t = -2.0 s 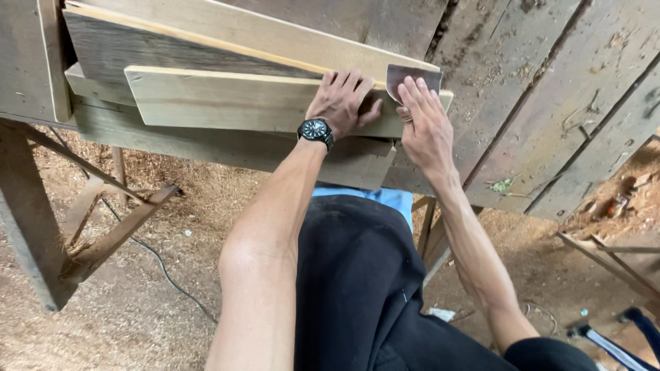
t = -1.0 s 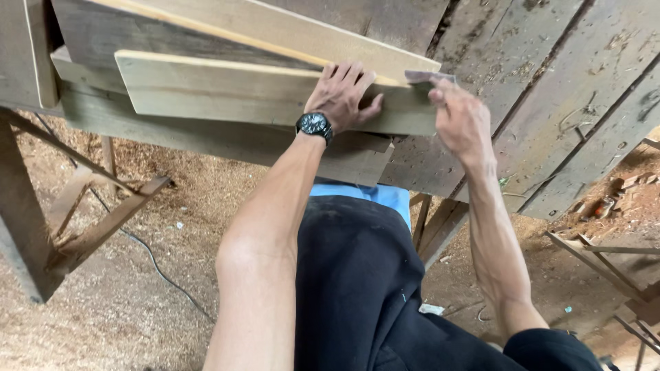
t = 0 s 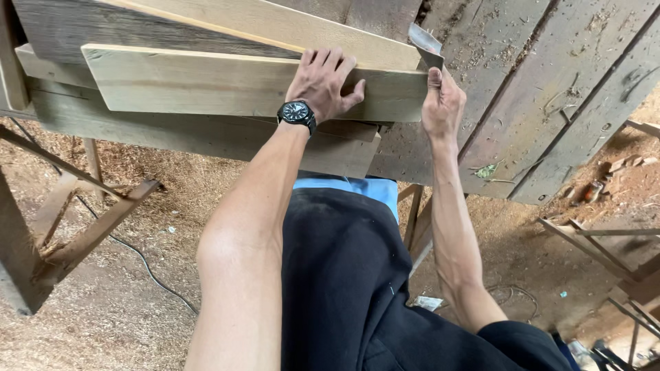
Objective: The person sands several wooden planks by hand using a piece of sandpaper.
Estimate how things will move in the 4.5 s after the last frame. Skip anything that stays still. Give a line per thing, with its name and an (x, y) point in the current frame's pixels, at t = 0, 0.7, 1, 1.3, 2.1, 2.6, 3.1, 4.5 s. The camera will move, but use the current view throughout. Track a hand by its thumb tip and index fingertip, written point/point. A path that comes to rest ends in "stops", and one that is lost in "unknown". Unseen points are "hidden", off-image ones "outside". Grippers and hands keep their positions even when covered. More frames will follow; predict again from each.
dark sandpaper piece: (426, 47) (429, 52) (422, 40) (418, 50) (412, 69) (412, 47) (404, 77) (403, 54)
right hand: (436, 81)/(427, 80) (424, 81)/(425, 62) (424, 71)/(425, 52) (426, 78)/(423, 63) (409, 97)/(403, 78) (403, 79)/(401, 60) (403, 105)/(393, 84) (393, 76)/(386, 50)

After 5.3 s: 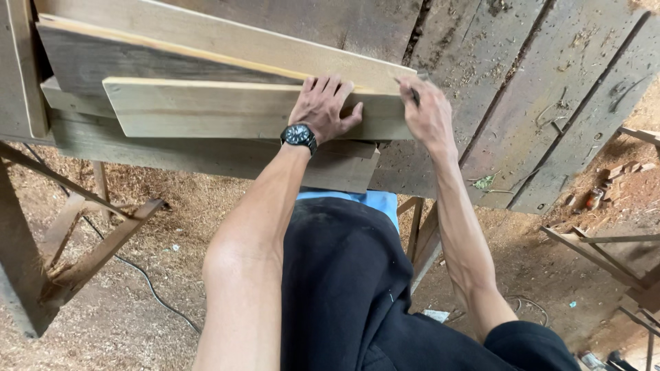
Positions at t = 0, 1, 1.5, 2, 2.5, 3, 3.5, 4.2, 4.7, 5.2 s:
dark sandpaper piece: (411, 89) (421, 86) (423, 78) (411, 90) (412, 78) (409, 91) (394, 72) (378, 70) (386, 94) (388, 68)
right hand: (406, 86)/(403, 82) (403, 97)/(399, 80) (412, 85)/(406, 68) (417, 95)/(415, 81) (408, 101)/(407, 79) (408, 114)/(403, 90) (391, 91)/(393, 70) (380, 86)/(381, 70) (375, 120)/(376, 97) (378, 83)/(381, 65)

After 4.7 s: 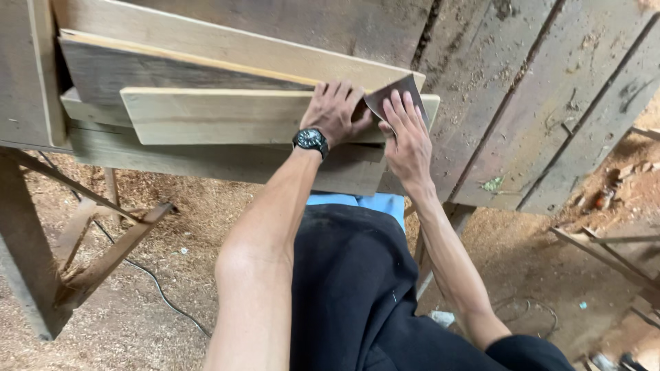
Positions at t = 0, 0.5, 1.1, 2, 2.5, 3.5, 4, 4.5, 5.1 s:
dark sandpaper piece: (396, 98) (397, 73) (392, 77) (395, 87) (387, 71) (380, 78) (383, 88) (389, 71) (398, 77)
right hand: (385, 124)/(386, 101) (388, 87)/(391, 69) (389, 99)/(391, 78) (389, 111)/(391, 88) (387, 94)/(386, 70) (389, 98)/(386, 97) (389, 100)/(384, 86) (386, 98)/(388, 73) (387, 99)/(391, 76)

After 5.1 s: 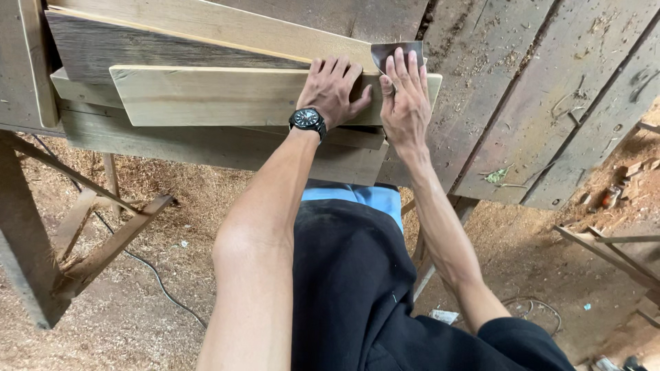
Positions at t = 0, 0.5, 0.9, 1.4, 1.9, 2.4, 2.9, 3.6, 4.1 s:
dark sandpaper piece: (397, 57) (399, 76) (398, 85) (402, 55) (384, 63) (393, 65) (391, 61) (381, 72) (392, 61)
right hand: (385, 80)/(390, 56) (385, 101)/(388, 78) (383, 107)/(385, 86) (389, 64)/(396, 49) (380, 76)/(382, 62) (383, 82)/(382, 61) (375, 75)/(381, 54) (377, 79)/(378, 74) (377, 69)/(380, 51)

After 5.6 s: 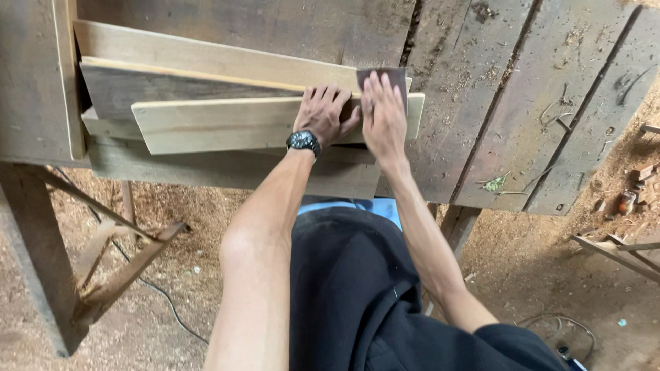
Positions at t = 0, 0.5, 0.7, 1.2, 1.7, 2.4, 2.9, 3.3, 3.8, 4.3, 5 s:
dark sandpaper piece: (382, 82) (387, 86) (385, 101) (402, 84) (403, 90) (393, 78) (381, 105) (380, 100) (391, 77) (382, 103) (379, 98)
right hand: (365, 97)/(370, 75) (373, 102)/(374, 78) (371, 118)/(372, 97) (391, 102)/(396, 78) (385, 105)/(388, 82) (368, 81)/(375, 62) (366, 119)/(365, 100) (364, 113)/(363, 92) (368, 85)/(371, 65) (362, 117)/(363, 100) (364, 115)/(363, 99)

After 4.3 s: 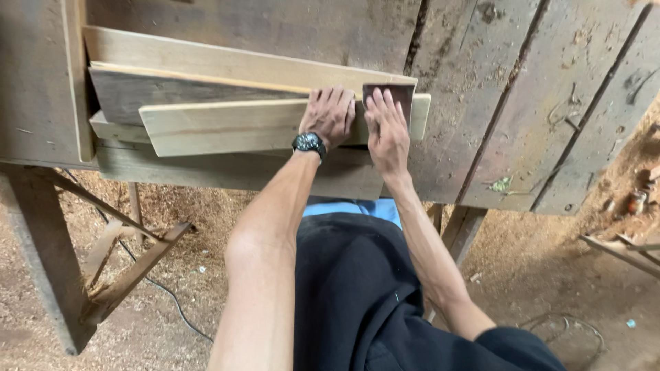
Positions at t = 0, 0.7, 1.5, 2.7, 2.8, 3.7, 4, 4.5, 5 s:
dark sandpaper piece: (389, 100) (386, 95) (374, 86) (397, 111) (481, 97) (473, 115) (420, 105) (416, 76) (419, 86)
left hand: (353, 104)/(350, 98) (354, 102)/(350, 95) (352, 102)/(347, 94) (351, 103)/(349, 98) (349, 101)/(348, 94) (352, 108)/(349, 104) (358, 88)/(349, 97) stops
right hand: (368, 115)/(369, 98) (370, 113)/(369, 96) (365, 78)/(385, 106) (420, 77)/(423, 104) (500, 71)/(493, 99) (495, 94)/(484, 108) (401, 125)/(398, 105) (401, 99)/(404, 75) (403, 105)/(406, 79)

